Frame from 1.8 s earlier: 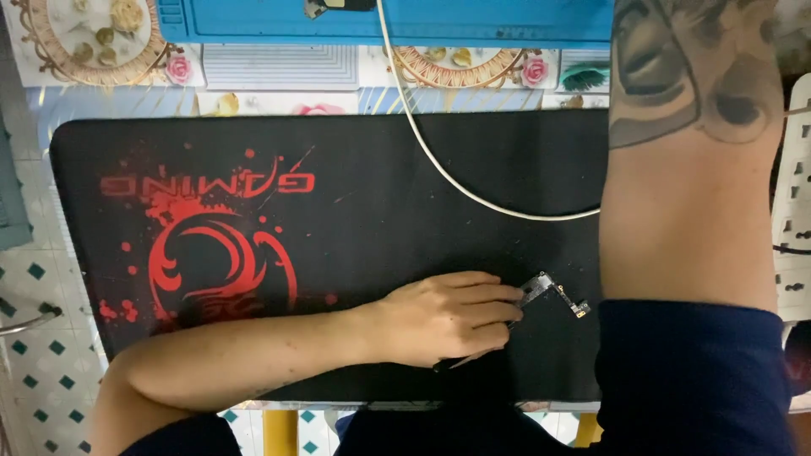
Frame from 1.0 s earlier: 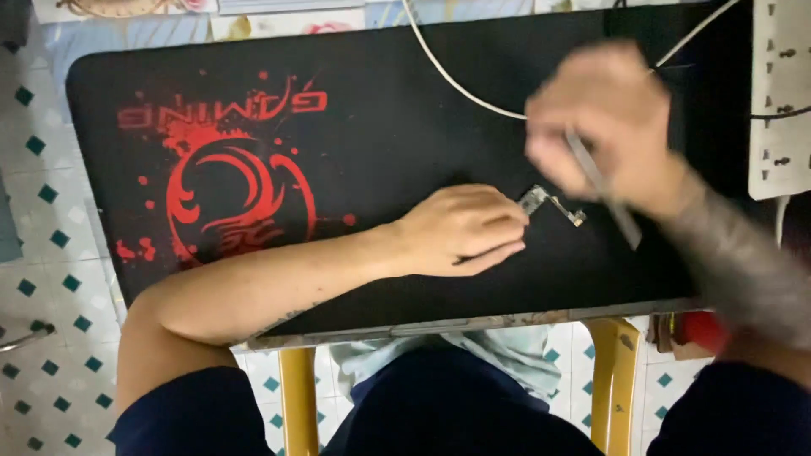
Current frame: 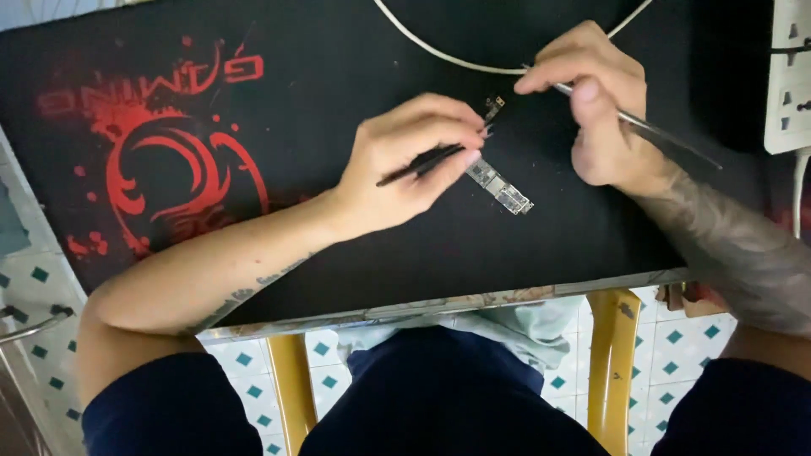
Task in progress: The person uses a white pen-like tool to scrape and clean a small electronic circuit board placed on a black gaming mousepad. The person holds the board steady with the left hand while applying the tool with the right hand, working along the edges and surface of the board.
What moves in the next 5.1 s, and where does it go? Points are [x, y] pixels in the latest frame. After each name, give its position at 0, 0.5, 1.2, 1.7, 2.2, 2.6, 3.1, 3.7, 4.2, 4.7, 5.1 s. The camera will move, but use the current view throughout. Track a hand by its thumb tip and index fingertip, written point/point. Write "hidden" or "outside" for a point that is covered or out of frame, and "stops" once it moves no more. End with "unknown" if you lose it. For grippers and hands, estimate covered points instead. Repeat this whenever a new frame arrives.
small L-shaped circuit board: [494, 184] [477, 159] [505, 160] [509, 161] [508, 158] [503, 159] [501, 159] [509, 161] [504, 160] stops
silver-white pen-like scraping tool with holes: [627, 118] [539, 190] [601, 164] [601, 170] [605, 156] [600, 164] [590, 180] [603, 182] [601, 178] [603, 180] [597, 175]
thin black tweezers: [426, 161] [415, 148] [428, 170] [419, 184] [419, 185] [418, 187] [419, 189] [434, 180] stops
left hand: [477, 155]/[482, 149] [468, 141]/[470, 133] [476, 163]/[484, 157] [474, 162]/[490, 162] [480, 166]/[492, 167] [480, 170]/[495, 164] [477, 167]/[494, 165] [477, 165]/[487, 166] [480, 163]/[488, 159] [480, 168]/[485, 166] [477, 168]/[488, 171]
right hand: [587, 88]/[521, 85] [473, 188]/[487, 161] [505, 156]/[535, 165] [511, 168]/[542, 170] [509, 147]/[523, 147] [501, 158]/[522, 161] [504, 160]/[534, 170] [509, 164]/[543, 174] [504, 159]/[537, 173] [509, 164]/[548, 172] [507, 158]/[530, 174]

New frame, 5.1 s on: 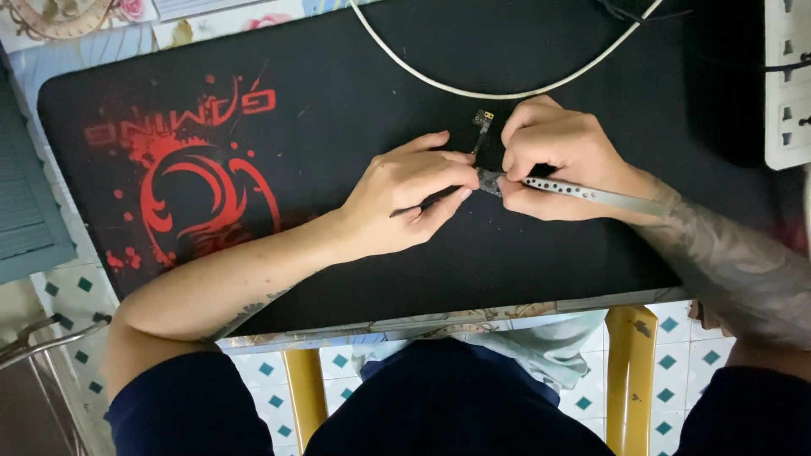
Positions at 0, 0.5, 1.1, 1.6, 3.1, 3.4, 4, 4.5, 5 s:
small L-shaped circuit board: [492, 182] [492, 181] [502, 185] [504, 195] [496, 177] [500, 180] [500, 182] [497, 185] [502, 191]
silver-white pen-like scraping tool with holes: [584, 193] [581, 194] [593, 201] [590, 155] [586, 189] [593, 189] [595, 172] [586, 176] [598, 172]
right hand: [497, 177]/[520, 192] [497, 179]/[523, 192] [508, 176]/[535, 194] [489, 183]/[507, 170] [497, 180]/[542, 189] [501, 183]/[532, 188] stops

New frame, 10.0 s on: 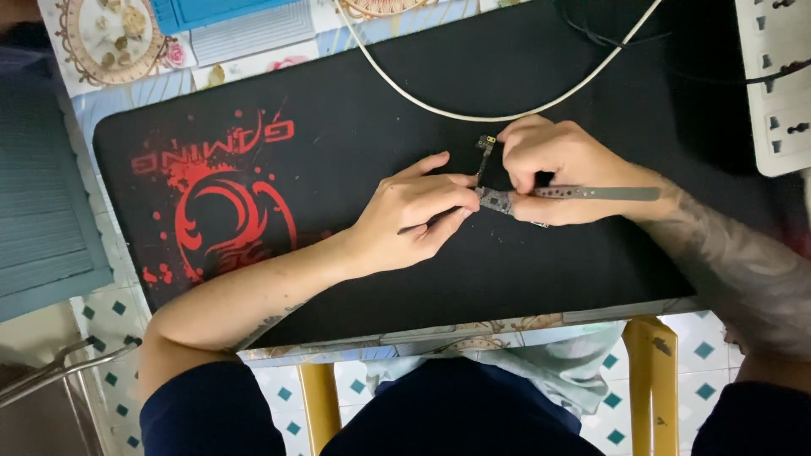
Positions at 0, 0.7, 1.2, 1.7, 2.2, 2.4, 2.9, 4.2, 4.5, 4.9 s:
silver-white pen-like scraping tool with holes: [585, 193] [604, 148] [598, 152] [600, 152] [597, 147] [599, 152] [600, 155] [599, 149] [598, 147] [596, 157]
right hand: [508, 193]/[533, 199] [523, 180]/[566, 174] [520, 191]/[559, 182] [523, 190]/[559, 179] [521, 188]/[556, 179] [523, 186]/[562, 178] stops

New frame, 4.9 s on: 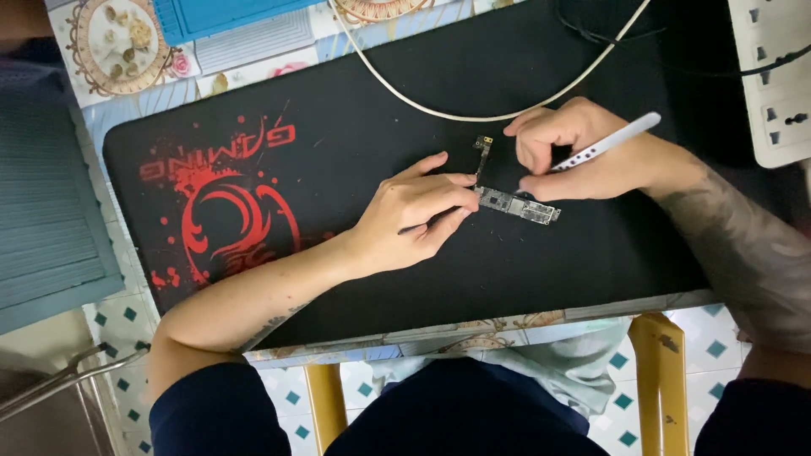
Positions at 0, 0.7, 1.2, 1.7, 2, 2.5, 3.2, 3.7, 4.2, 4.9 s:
right hand: [518, 186]/[558, 172] [530, 190]/[529, 181] [534, 185]/[554, 179] [531, 186]/[553, 180] [536, 184]/[562, 175] [535, 184]/[563, 175] [531, 181]/[553, 177] [527, 181]/[548, 177] [526, 182]/[550, 178] [533, 177]/[554, 175]

